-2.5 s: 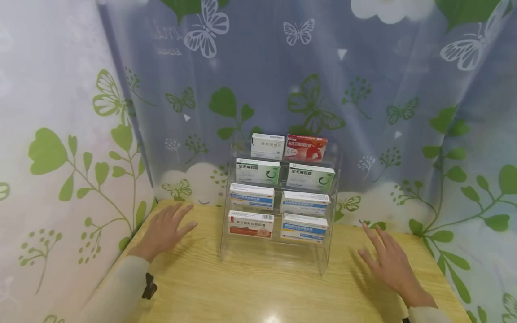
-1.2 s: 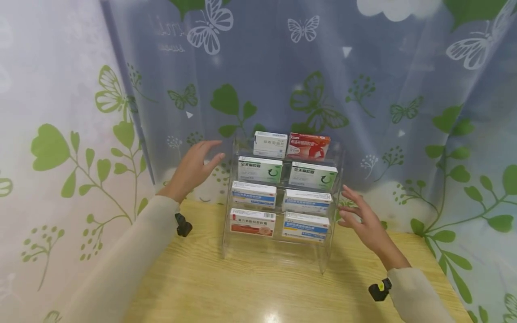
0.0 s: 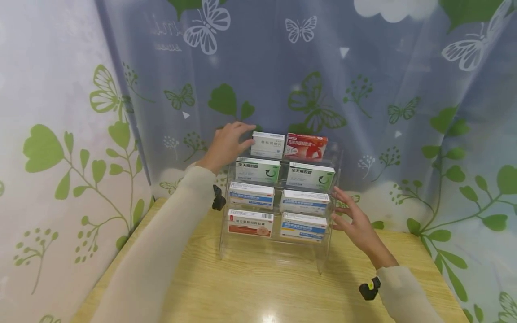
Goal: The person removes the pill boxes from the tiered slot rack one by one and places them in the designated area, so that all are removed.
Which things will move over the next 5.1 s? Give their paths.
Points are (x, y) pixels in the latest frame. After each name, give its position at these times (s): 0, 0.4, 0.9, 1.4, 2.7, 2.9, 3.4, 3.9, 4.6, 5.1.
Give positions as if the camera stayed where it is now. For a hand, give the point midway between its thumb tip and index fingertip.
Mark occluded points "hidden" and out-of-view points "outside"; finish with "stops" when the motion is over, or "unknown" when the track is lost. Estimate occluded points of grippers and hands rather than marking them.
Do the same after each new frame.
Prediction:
small white pill box: (267, 145) (268, 145) (269, 145) (269, 134) (242, 230) (239, 247) (234, 277) (229, 288) stops
left hand: (257, 136) (257, 140) (258, 137) (257, 129) (229, 217) (228, 232) (224, 257) (222, 268) (221, 268) (226, 274)

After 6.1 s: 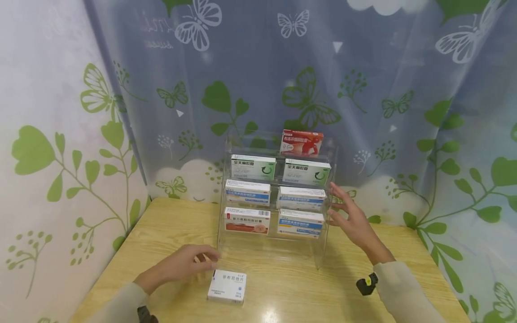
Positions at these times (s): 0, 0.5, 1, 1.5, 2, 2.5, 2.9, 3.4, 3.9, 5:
red pill box: (301, 143) (301, 143) (301, 143) (301, 143) (301, 143) (302, 145) (304, 144) (304, 141) (291, 173) (275, 280)
left hand: (221, 254) (230, 201) (255, 167) (270, 142) (283, 137) (286, 140) (289, 137) (285, 136) (271, 165) (261, 260)

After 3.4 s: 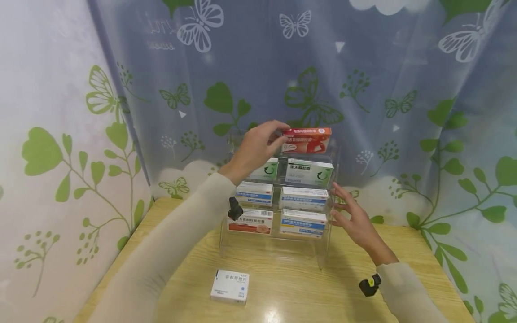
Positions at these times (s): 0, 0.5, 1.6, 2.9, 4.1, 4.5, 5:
red pill box: (306, 141) (293, 173) (277, 281) (269, 291) stops
left hand: (287, 136) (274, 165) (264, 260) (257, 269) (260, 274) (252, 272) (255, 269)

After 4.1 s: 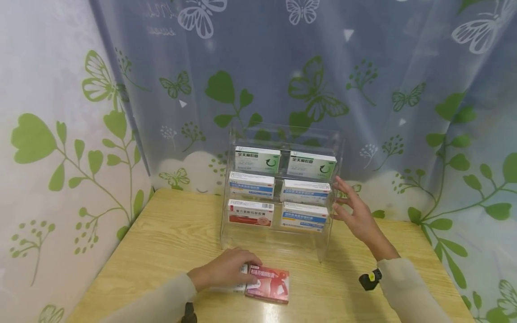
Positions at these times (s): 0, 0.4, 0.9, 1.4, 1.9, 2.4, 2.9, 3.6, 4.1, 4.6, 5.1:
green and white pill box: (258, 161) (258, 161) (258, 161) (258, 161) (258, 161) (258, 161) (258, 161) (257, 160) (259, 145) (283, 184) (307, 246)
left hand: (260, 267) (253, 264) (255, 262) (252, 220) (242, 168) (244, 153) (245, 155) (246, 153) (245, 142) (265, 174) (290, 229)

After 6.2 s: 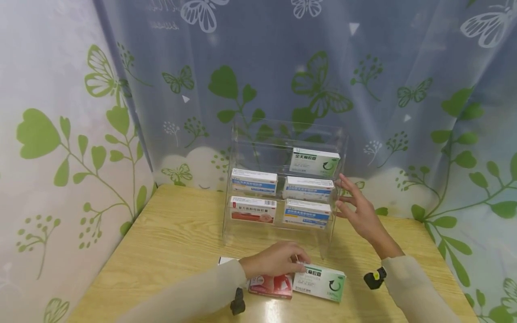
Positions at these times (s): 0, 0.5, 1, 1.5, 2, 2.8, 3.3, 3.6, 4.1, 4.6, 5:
green and white pill box: (315, 162) (315, 162) (315, 162) (315, 162) (315, 162) (315, 162) (315, 162) (315, 162) (315, 164) (314, 158) (300, 153)
left hand: (306, 262) (302, 263) (300, 266) (300, 269) (301, 273) (285, 231) (282, 177) (291, 162) (295, 158) (295, 150) (276, 147)

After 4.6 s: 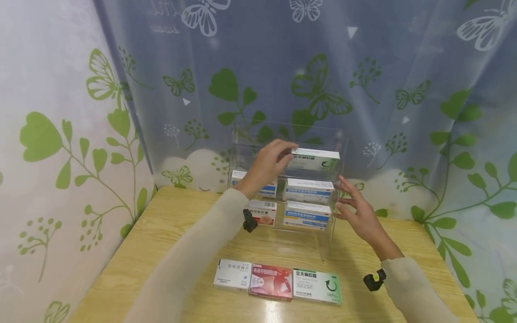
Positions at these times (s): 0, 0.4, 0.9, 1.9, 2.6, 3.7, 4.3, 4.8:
green and white pill box: (313, 160) (299, 154) (259, 197) (213, 299) (219, 303) stops
left hand: (294, 152) (276, 149) (240, 185) (201, 271) (206, 276) (224, 266) (219, 253) (221, 207)

